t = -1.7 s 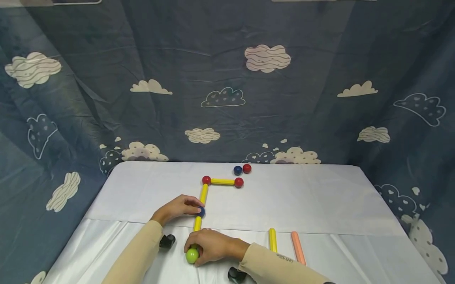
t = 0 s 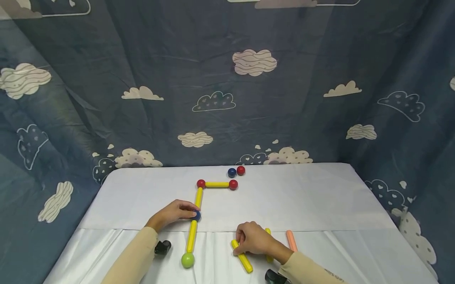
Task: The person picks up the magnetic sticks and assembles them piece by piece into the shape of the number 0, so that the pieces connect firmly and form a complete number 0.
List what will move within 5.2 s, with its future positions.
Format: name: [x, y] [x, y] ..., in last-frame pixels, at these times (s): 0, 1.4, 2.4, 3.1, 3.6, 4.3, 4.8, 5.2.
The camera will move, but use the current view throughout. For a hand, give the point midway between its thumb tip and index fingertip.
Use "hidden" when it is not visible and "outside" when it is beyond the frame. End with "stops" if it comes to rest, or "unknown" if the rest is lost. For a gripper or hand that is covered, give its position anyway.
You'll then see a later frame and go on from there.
yellow magnetic stick: [242, 256] [244, 256] [243, 255] [233, 254] [217, 264] [211, 269] stops
left hand: [206, 210] [194, 246] [197, 256] stops
right hand: [242, 246] [243, 247] [242, 246] [232, 249] [216, 260] [210, 265] [217, 249] [237, 207]

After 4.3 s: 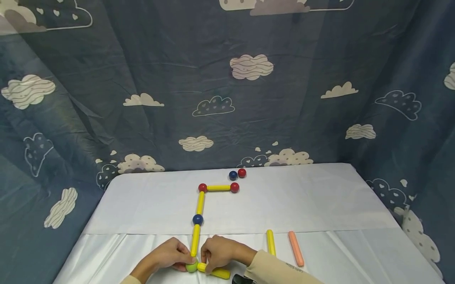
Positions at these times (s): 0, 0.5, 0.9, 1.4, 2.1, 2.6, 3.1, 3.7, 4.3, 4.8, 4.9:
red magnetic ball: [242, 173] [242, 173] [242, 173] [242, 173] [243, 173] [249, 186] [251, 211] [243, 247] [234, 269] stops
right hand: [212, 267] [219, 251] [238, 209] [253, 175] [246, 173] [252, 187] [254, 213] [247, 249] [240, 270] stops

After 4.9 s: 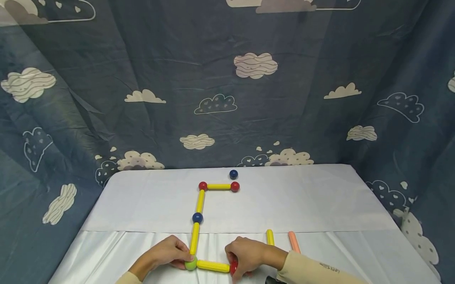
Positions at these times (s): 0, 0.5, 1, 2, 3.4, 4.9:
yellow magnetic stick: [270, 239] [270, 239] [270, 239] [273, 247] [254, 233] [234, 237]
right hand: [239, 269] [239, 262] [239, 261] [272, 231] [255, 223] [236, 227]

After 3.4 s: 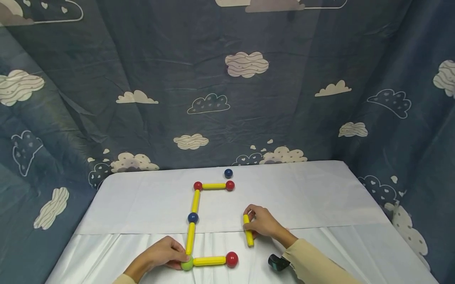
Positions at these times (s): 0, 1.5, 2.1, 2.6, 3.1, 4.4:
yellow magnetic stick: [248, 230] [229, 235] stops
left hand: [196, 257] [196, 257] [196, 257] [196, 257] [195, 257] [202, 242]
right hand: [250, 221] [231, 226] [232, 227] [233, 226] [239, 193] [233, 172]

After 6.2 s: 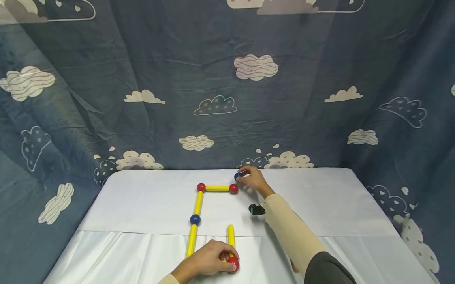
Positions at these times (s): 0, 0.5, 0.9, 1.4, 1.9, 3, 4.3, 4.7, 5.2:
blue magnetic ball: [238, 177] [237, 192] [233, 207] [233, 215] [232, 219] stops
pink magnetic stick: hidden hidden hidden hidden hidden hidden [295, 254] [295, 252] [280, 237]
right hand: [244, 175] [241, 191] [238, 205] [237, 213] [235, 216] [251, 212] [293, 242] [293, 241] [280, 226]

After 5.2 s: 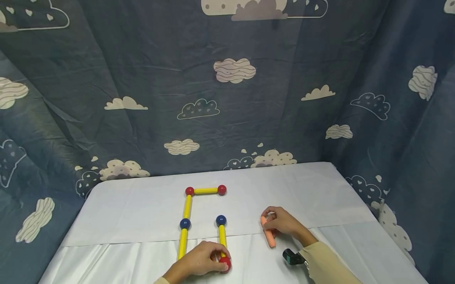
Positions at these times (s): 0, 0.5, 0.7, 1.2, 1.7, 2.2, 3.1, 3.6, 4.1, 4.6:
pink magnetic stick: [268, 232] [245, 215] [237, 210] [224, 203] [222, 202] stops
left hand: [235, 261] [235, 261] [235, 261] [235, 261] [234, 261] [234, 261] [234, 260] [235, 260] [235, 260] [224, 244]
right hand: [268, 221] [247, 205] [240, 200] [229, 196] stops

